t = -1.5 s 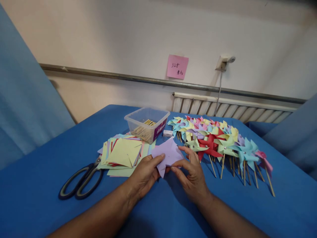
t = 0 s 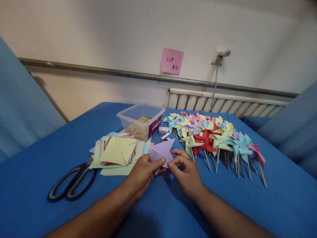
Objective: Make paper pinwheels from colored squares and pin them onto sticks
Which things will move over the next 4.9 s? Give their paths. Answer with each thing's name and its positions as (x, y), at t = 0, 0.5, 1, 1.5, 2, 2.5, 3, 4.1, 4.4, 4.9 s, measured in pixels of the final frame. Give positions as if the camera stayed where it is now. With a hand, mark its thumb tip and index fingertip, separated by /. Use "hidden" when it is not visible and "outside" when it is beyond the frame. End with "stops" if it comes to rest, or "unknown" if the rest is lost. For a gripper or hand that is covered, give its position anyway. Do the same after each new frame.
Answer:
purple paper pinwheel square: (162, 155) (162, 154) (164, 156) (169, 173) (171, 160) (169, 162) (162, 157) (164, 160) stops
left hand: (168, 158)/(168, 152) (168, 159)/(167, 152) (166, 159)/(167, 154) (171, 175)/(171, 176) (169, 162)/(170, 159) (170, 164)/(171, 164) (162, 156)/(165, 153) (168, 161)/(168, 164) stops
right hand: (170, 163)/(170, 168) (170, 163)/(170, 168) (176, 157)/(176, 151) (169, 173)/(169, 161) (175, 158)/(177, 155) (172, 160)/(174, 156) (174, 171)/(167, 158) (171, 164)/(172, 169) stops

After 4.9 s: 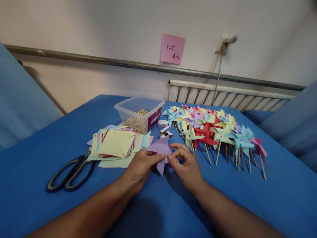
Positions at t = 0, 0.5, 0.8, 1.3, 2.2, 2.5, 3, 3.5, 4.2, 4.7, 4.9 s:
purple paper pinwheel square: (162, 153) (162, 152) (168, 165) (171, 158) (162, 151) (162, 149) (162, 150) (163, 155) stops
left hand: (167, 155)/(167, 156) (167, 155)/(168, 153) (168, 166)/(171, 155) (168, 158)/(165, 151) (162, 150)/(164, 144) (161, 150)/(162, 144) (162, 151)/(165, 145) (167, 156)/(168, 151) (168, 157)/(168, 154) stops
right hand: (170, 156)/(171, 162) (173, 152)/(172, 154) (175, 153)/(172, 151) (169, 155)/(173, 150) (173, 157)/(179, 137) (169, 162)/(168, 154) (167, 164)/(164, 161) (169, 159)/(172, 163) stops

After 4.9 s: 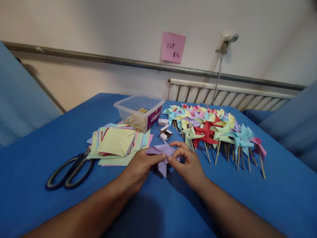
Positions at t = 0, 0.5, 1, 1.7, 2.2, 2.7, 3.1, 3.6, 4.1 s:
purple paper pinwheel square: (163, 155) (164, 156) (168, 165) (173, 153) (169, 157) (162, 151) (160, 150) (165, 153) (165, 154)
left hand: (168, 156)/(168, 153) (168, 156)/(169, 153) (167, 166)/(171, 161) (169, 157)/(170, 154) (169, 157)/(170, 154) (162, 150)/(164, 144) (160, 149)/(162, 144) (166, 154)/(167, 150) (167, 155)/(167, 151)
right hand: (169, 158)/(173, 164) (169, 158)/(173, 163) (173, 153)/(173, 148) (175, 149)/(179, 146) (172, 153)/(175, 149) unknown

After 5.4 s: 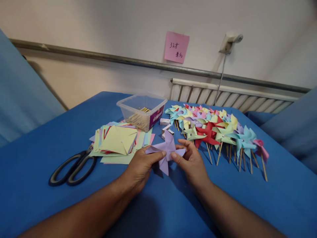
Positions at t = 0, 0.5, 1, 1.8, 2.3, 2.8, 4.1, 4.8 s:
purple paper pinwheel square: (166, 151) (169, 153) (166, 159) (153, 138) stops
left hand: (168, 153)/(169, 147) (170, 156)/(169, 152) (167, 160)/(162, 163) (154, 140)/(150, 146) (153, 140)/(149, 146) (152, 138)/(149, 142) stops
right hand: (172, 154)/(178, 142) (172, 154)/(176, 147) (168, 161)/(170, 153) (172, 137)/(169, 136) (169, 133)/(171, 136) (167, 138)/(168, 138) unknown

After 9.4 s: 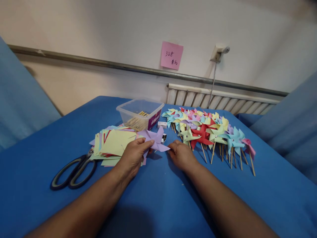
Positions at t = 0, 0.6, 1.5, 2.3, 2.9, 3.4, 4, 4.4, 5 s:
purple paper pinwheel square: (155, 141) (155, 141) (155, 141) (155, 141) (159, 144) stops
left hand: (156, 141)/(151, 146) (155, 142)/(152, 146) (155, 141)/(152, 146) (156, 142)/(151, 147) (162, 147)/(155, 154) (162, 148)/(160, 152) (163, 148)/(158, 155) (163, 148)/(159, 154) (162, 148)/(156, 155)

